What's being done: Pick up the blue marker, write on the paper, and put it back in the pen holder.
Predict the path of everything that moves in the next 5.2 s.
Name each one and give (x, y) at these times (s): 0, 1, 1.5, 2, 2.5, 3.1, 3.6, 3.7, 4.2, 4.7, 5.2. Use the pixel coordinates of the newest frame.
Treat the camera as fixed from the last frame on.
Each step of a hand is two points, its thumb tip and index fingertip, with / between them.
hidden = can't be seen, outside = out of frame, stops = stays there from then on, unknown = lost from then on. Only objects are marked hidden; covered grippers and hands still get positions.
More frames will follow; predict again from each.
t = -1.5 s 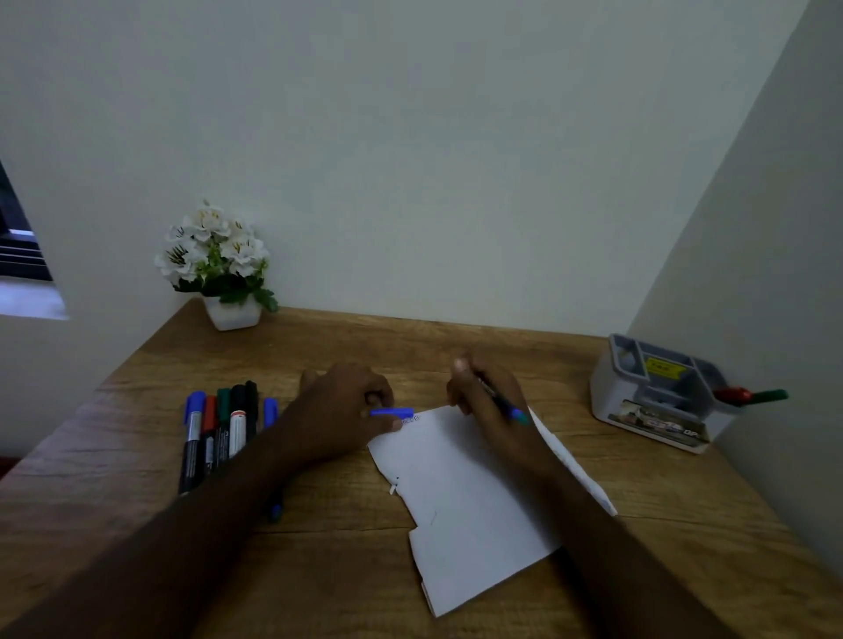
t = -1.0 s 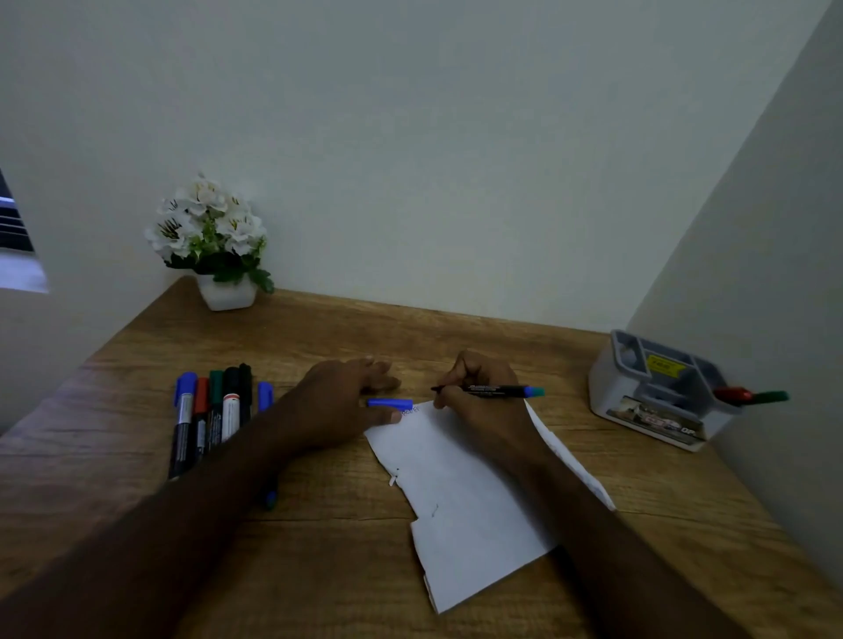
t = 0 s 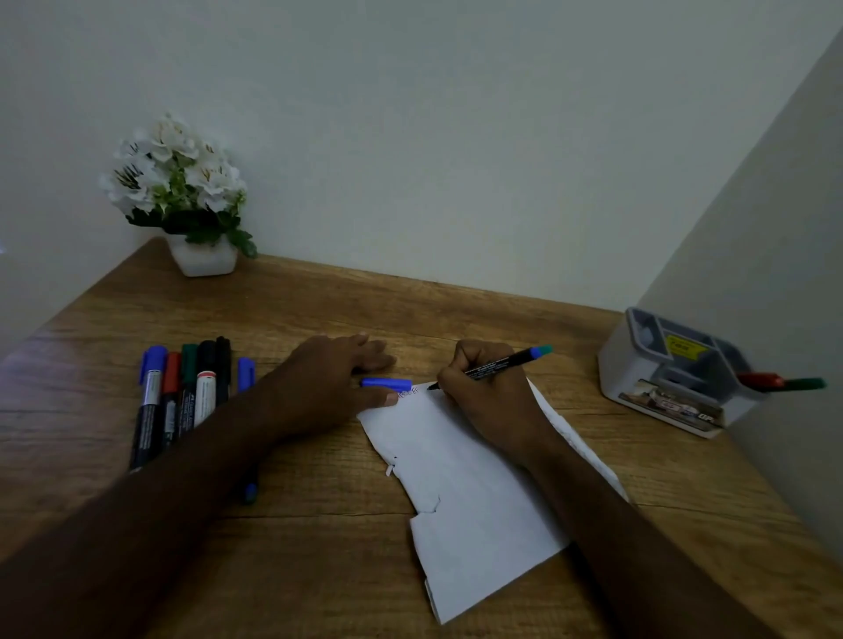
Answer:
right hand: (444, 373)/(461, 389) (444, 371)/(463, 386) (443, 369)/(463, 386) (447, 371)/(470, 385) (451, 372)/(473, 385) stops

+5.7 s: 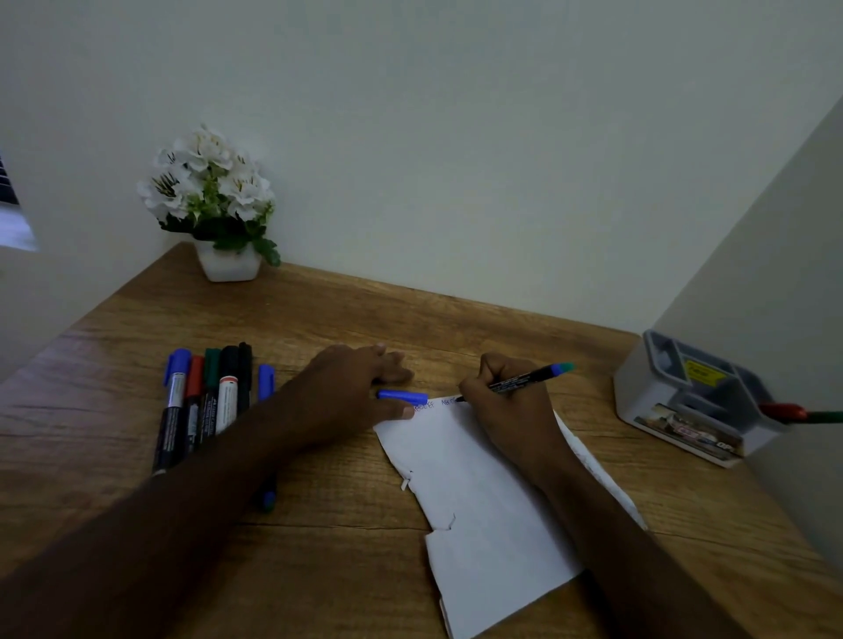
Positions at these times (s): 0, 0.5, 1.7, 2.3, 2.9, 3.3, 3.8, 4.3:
thin blue marker: (518, 382) (533, 381) (507, 379) (534, 326) (840, 334) (826, 384) (802, 391) (780, 398)
blue marker cap: (403, 397) (413, 382) (443, 385) (499, 365) outside outside (820, 384) (797, 389)
left hand: (414, 407)/(416, 365) (431, 393)/(429, 376) (448, 393)/(453, 380) (483, 391)/(475, 369) (681, 376)/(659, 369) (715, 393)/(693, 382) (665, 374)/(651, 365) (412, 351)/(402, 352)
right hand: (469, 386)/(490, 399) (488, 372)/(485, 380) (462, 376)/(474, 391) (520, 345)/(503, 340) outside (810, 397)/(832, 385) (802, 341)/(801, 351) (446, 365)/(446, 376)

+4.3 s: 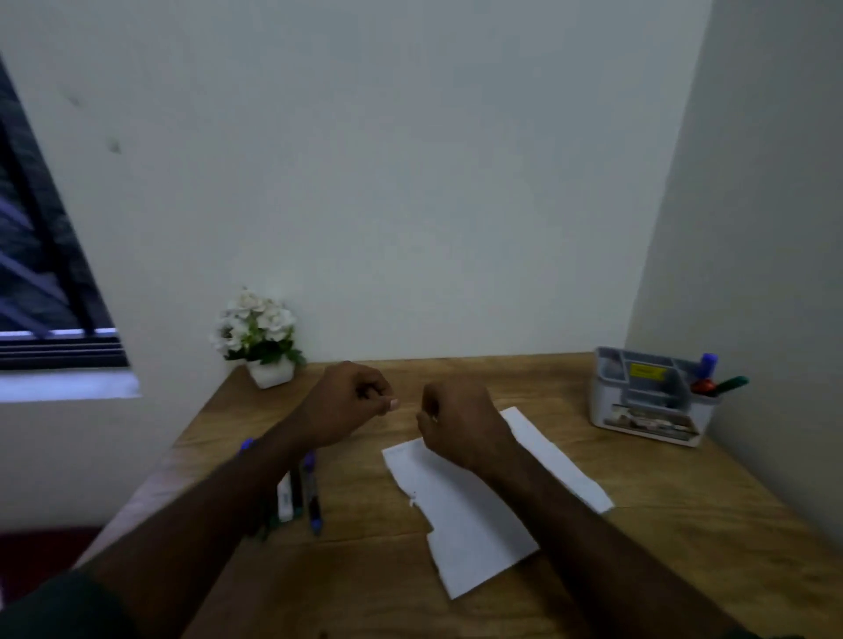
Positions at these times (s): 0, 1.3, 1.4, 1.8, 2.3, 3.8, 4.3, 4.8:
thin blue marker: (312, 494) (322, 427) (319, 426) (354, 416) (515, 403) (502, 422) stops
blue marker cap: (308, 461) (317, 425) (314, 425) (318, 414) (428, 414) (414, 447) stops
left hand: (396, 404)/(390, 406) (310, 420)/(317, 417) (307, 420)/(314, 415) (311, 409)/(317, 403) (424, 409)/(422, 412) (432, 458)/(425, 416) stops
right hand: (422, 408)/(425, 417) (315, 430)/(321, 429) (310, 426)/(320, 427) (358, 419)/(325, 392) (479, 380)/(476, 405) (465, 433)/(478, 444) stops

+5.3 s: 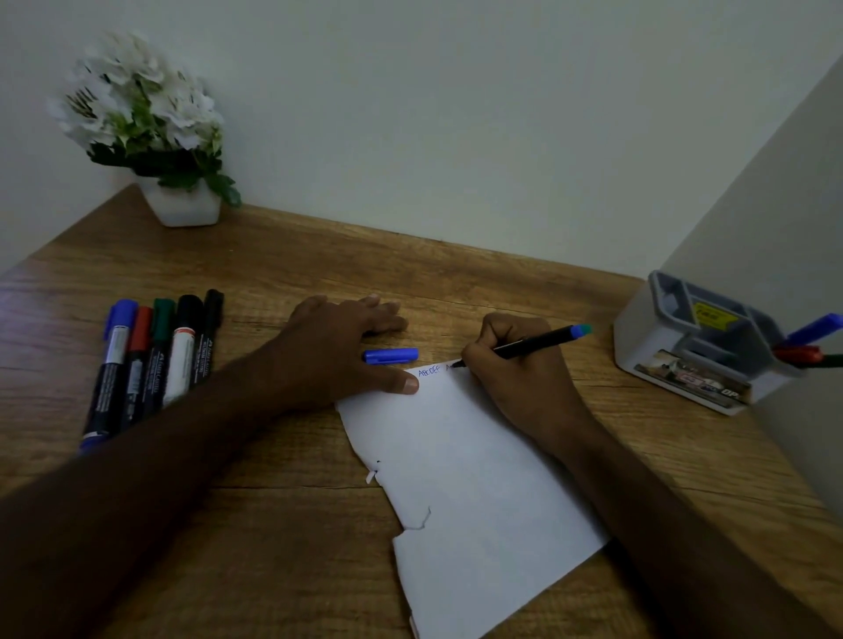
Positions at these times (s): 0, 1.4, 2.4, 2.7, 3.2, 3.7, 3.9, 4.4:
thin blue marker: (523, 347) (526, 346) (528, 343) (546, 335) (540, 341) stops
right hand: (470, 351)/(490, 369) (470, 349)/(496, 365) (477, 346)/(501, 364) (489, 333)/(491, 348) (484, 349)/(508, 363) stops

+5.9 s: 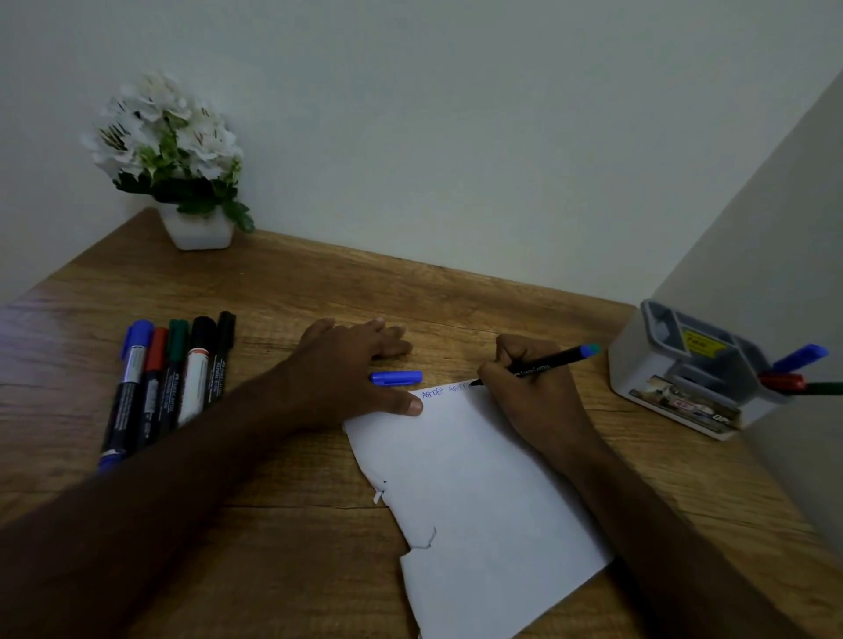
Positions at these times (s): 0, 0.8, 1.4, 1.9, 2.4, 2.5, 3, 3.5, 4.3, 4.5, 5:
thin blue marker: (537, 365) (551, 360) (538, 364) (511, 365) (509, 359) (508, 353) (561, 282) outside (795, 372) stops
blue marker cap: (395, 378) (400, 376) (410, 349) (431, 359) (442, 362) (447, 352) (586, 322) outside (810, 370) stops
left hand: (423, 405)/(415, 342) (431, 390)/(419, 337) (423, 350)/(425, 343) (444, 362)/(450, 354) (452, 368)/(455, 357) (451, 360)/(452, 344) (509, 356)/(509, 343) (679, 341)/(672, 329) (562, 325)/(556, 320) (432, 336)/(427, 332) (137, 343)/(145, 341)
right hand: (486, 370)/(513, 385) (498, 359)/(510, 378) (496, 354)/(499, 366) (474, 361)/(486, 369) (459, 359)/(471, 371) (458, 359)/(470, 355) (577, 316)/(562, 306) outside (642, 322)/(624, 323) (475, 356)/(460, 364) (223, 372)/(233, 373)

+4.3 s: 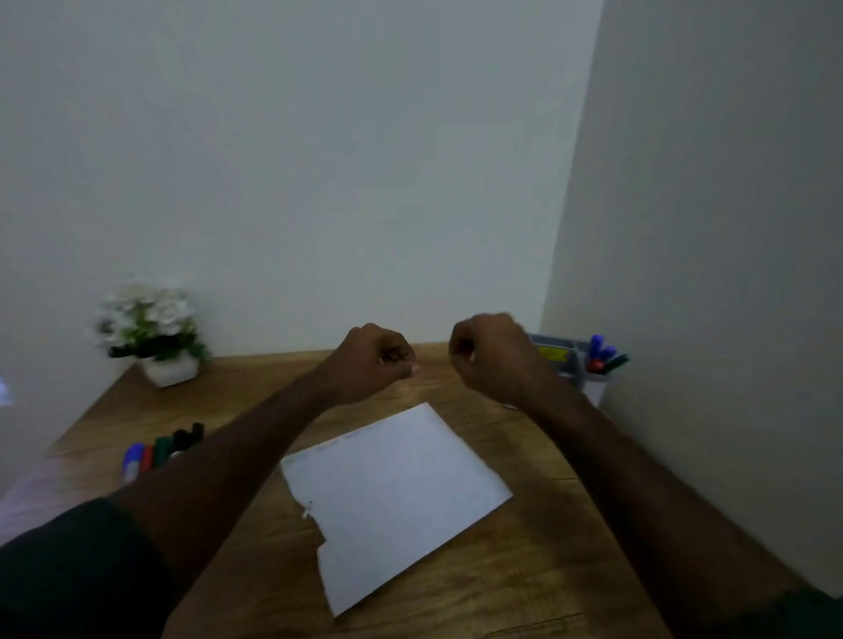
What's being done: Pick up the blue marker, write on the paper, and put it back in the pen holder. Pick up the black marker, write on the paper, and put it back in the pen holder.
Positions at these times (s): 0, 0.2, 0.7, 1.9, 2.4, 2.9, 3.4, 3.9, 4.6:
thin black marker: (195, 439) (195, 439) (195, 439) (346, 406) (393, 388) (438, 401) (430, 401) stops
black marker cap: (198, 431) (198, 431) (198, 431) (335, 403) (346, 396) (351, 429) stops
left hand: (416, 368)/(414, 366) (327, 399)/(324, 398) (127, 456)/(133, 453) (334, 411)/(343, 407) (333, 391)/(339, 400) (351, 432)/(355, 416) (347, 441)/(357, 412) stops
right hand: (461, 353)/(453, 356) (359, 405)/(352, 414) (188, 462)/(195, 461) (346, 414)/(349, 409) (391, 388)/(373, 367) (407, 367)/(397, 398) (396, 413)/(402, 422) (399, 411)/(409, 418) (395, 412)/(409, 416)

